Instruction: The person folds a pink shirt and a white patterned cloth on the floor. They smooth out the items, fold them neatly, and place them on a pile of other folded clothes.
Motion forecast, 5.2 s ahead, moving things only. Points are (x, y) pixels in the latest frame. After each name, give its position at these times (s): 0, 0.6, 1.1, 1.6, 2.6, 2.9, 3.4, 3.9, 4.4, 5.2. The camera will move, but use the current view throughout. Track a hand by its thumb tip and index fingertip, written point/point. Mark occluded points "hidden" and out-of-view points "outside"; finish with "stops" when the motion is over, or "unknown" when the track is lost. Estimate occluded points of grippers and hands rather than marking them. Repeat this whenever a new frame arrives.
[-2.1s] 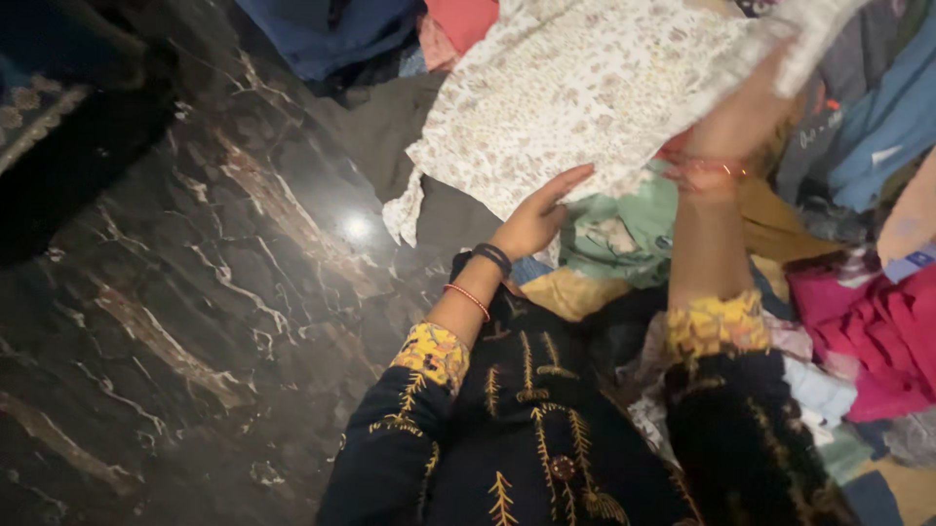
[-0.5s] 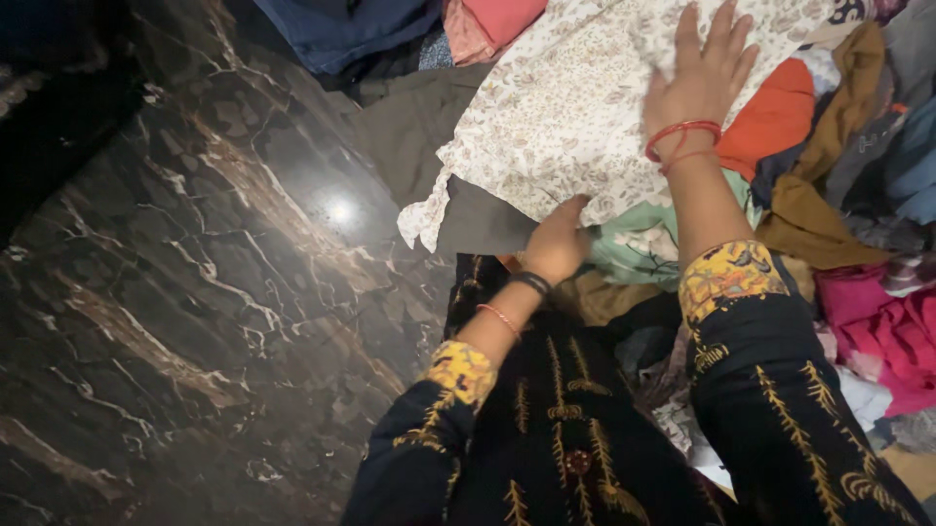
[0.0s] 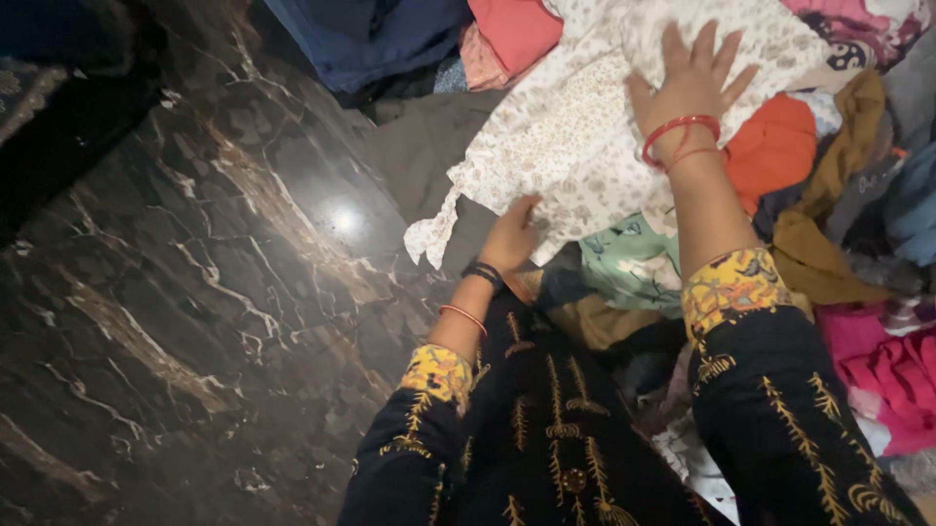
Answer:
white floral top with beige collar: (607, 110) (668, 95) (650, 93) (656, 130) (686, 175) (624, 185) (580, 210) (554, 235) (600, 332) (603, 360)
left hand: (538, 227)/(539, 202) (520, 172)/(503, 145) (514, 220)/(533, 183) (540, 211)/(497, 157) (517, 245)/(525, 213) (522, 241)/(538, 239) (494, 221)/(534, 210) (532, 242)/(548, 227) (543, 326)/(561, 309) (542, 331)/(551, 330)
right hand: (638, 80)/(677, 28) (578, 19)/outside (752, 78)/(803, 72) (742, 74)/(779, 70) (821, 144)/(807, 104) (740, 218)/(712, 184) (585, 294)/(559, 264) (604, 296)/(547, 270) (608, 328)/(573, 298) (613, 376)/(602, 345)

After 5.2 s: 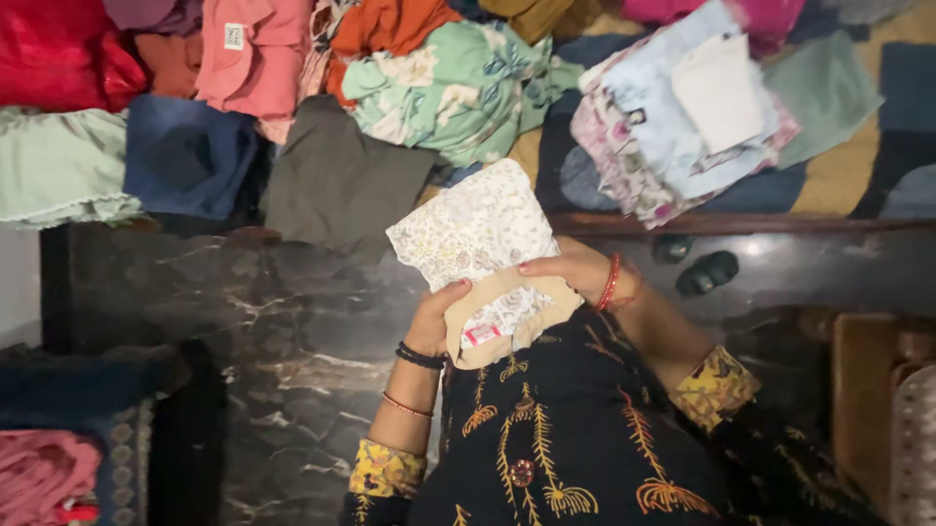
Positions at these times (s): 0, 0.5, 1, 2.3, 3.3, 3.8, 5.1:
white floral top with beige collar: (483, 260) (517, 208) (589, 106) (588, 68) stops
small folded white cloth: (718, 92) (644, 95) (775, 106) (605, 121) stops
long white socks with pink print: hidden hidden hidden hidden outside outside (180, 248)
left hand: (462, 285)/(482, 279) (501, 238)/(520, 234) (564, 164)/(577, 158) (461, 217)/(415, 172) (356, 17)/outside outside (334, 313)/(338, 312)
right hand: (529, 264)/(512, 251) (615, 136)/(645, 86) (760, 161)/(775, 135) (484, 232)/(468, 185) (401, 133)/(396, 62) (405, 162)/(418, 105) (362, 320)/(348, 242)

